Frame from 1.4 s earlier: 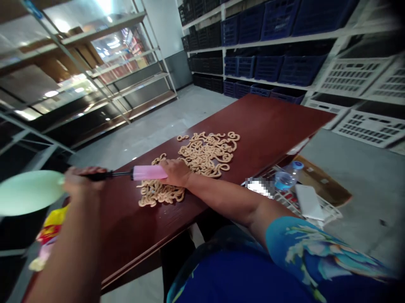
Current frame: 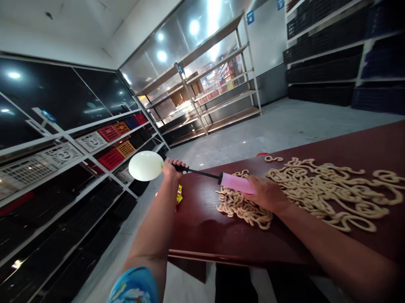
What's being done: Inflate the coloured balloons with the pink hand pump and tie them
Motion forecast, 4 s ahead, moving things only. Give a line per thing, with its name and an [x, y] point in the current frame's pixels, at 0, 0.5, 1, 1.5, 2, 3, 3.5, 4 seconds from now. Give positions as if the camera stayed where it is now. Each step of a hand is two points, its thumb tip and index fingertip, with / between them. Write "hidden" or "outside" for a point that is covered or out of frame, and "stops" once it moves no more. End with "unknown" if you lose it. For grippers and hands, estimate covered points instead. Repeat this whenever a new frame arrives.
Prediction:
pale green balloon: [146, 166] [173, 175] [159, 172] [150, 168] [168, 184] [160, 160] [174, 169] [156, 180]
pink hand pump: [235, 183] [234, 186] [234, 185] [235, 183] [231, 181] [239, 171] [236, 176] [239, 175]
left hand: [173, 159]/[172, 165] [196, 165]/[197, 172] [183, 162]/[184, 169] [178, 162]/[177, 168] [194, 166]/[197, 173] [189, 157]/[190, 163] [202, 164]/[204, 170] [185, 162]/[186, 167]
right hand: [245, 191]/[247, 181] [245, 193]/[247, 184] [246, 191]/[247, 183] [246, 189]/[247, 179] [242, 186]/[243, 177] [251, 175]/[249, 165] [247, 181]/[247, 171] [252, 178]/[249, 169]

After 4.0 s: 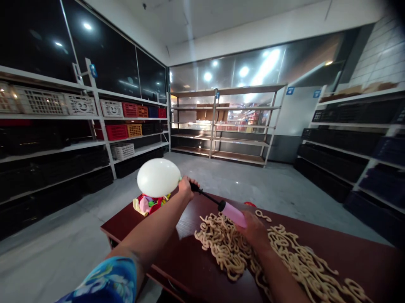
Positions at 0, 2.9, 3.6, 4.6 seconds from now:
pale green balloon: [159, 177] hidden [212, 188] [230, 200]
pink hand pump: [233, 214] [277, 256] stops
short beige cord: hidden hidden [246, 225] [228, 226]
right hand: [239, 221]/[240, 212] [220, 232]/[225, 222] [249, 227]/[247, 222] [237, 220]/[236, 217]

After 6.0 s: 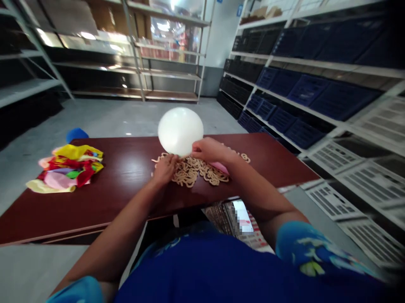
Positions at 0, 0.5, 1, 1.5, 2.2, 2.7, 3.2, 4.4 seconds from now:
pale green balloon: [180, 131] [196, 146] [189, 135] [196, 137] [183, 143] [177, 142] [176, 137] [160, 148]
short beige cord: [184, 157] [183, 152] [191, 160] [191, 180] [178, 164] [183, 161] [181, 159] [186, 161]
left hand: [178, 156]/[179, 163] [189, 159]/[187, 165] [181, 151]/[175, 160] [185, 158]/[178, 164] [179, 163]/[182, 168] [183, 160]/[187, 166] unknown
right hand: [193, 155]/[197, 155] [170, 138]/[170, 136] [197, 154]/[196, 161] [183, 166]/[181, 166] [184, 165]/[182, 165] [188, 160]/[189, 162] [186, 160]/[183, 160] [191, 146]/[190, 148]

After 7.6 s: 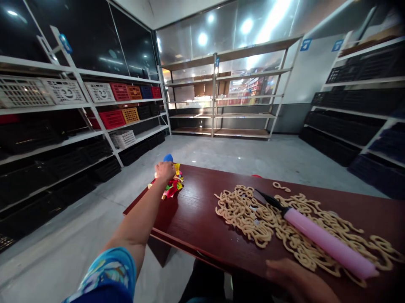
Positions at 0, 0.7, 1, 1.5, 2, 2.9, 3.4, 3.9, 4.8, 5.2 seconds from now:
pink hand pump: [318, 237] [318, 237] [318, 237] [318, 237] [288, 231] [259, 225] [257, 203] [263, 201] [248, 195] [254, 195]
yellow balloon: [175, 170] [217, 202] [217, 191] [216, 203] [204, 194] [201, 199] [191, 173] [181, 167] [161, 157] [172, 158]
left hand: [175, 167]/[174, 168] [215, 198]/[216, 195] [217, 199]/[230, 217] [224, 197]/[228, 197] [215, 188]/[213, 183] [221, 191]/[220, 191] [209, 163]/[215, 174] unknown
right hand: [279, 273]/[263, 257] [227, 205]/[227, 207] [223, 193]/[221, 194] [256, 210]/[252, 199] [302, 250]/[300, 228] [270, 243]/[269, 221] [264, 223]/[265, 202] [273, 220]/[274, 202] [252, 206]/[253, 193] [258, 205]/[259, 195]

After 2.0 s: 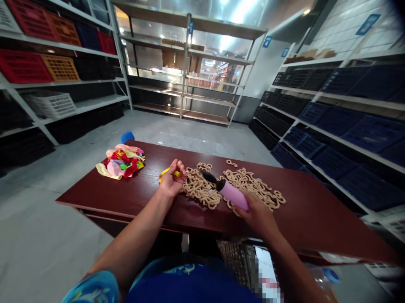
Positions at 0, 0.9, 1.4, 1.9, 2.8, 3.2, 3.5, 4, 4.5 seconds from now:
pink hand pump: [232, 194] [212, 193] [214, 176] [219, 174] [208, 169] [213, 169] stops
yellow balloon: [168, 173] [166, 178] [165, 157] [153, 149] [126, 130] [141, 131] [124, 119] [138, 116] [155, 137]
left hand: [178, 165]/[177, 160] [183, 168]/[183, 168] [173, 139]/[178, 151] unknown
right hand: [238, 205]/[239, 191] [218, 204]/[220, 188] [216, 190]/[219, 174] [223, 188]/[225, 174] [209, 179]/[211, 168] [214, 177]/[215, 169] stops

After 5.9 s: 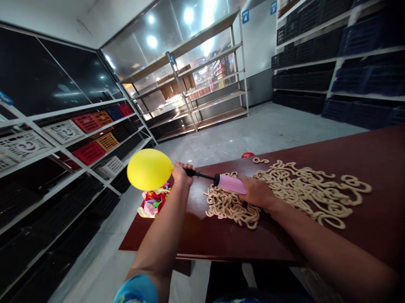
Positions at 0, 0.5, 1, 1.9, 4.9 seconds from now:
pink hand pump: [231, 183] [230, 181] [231, 183] [230, 184] [284, 202]
yellow balloon: [150, 170] [133, 158] [164, 173] [157, 176] [208, 172]
left hand: [181, 161]/[181, 167] [167, 155]/[166, 162] [196, 164]/[196, 170] [188, 164]/[188, 170] [209, 201]/[214, 209]
right hand: [241, 191]/[239, 180] [240, 188]/[238, 178] [239, 192]/[238, 181] [241, 190]/[239, 181] [212, 197]/[211, 196]

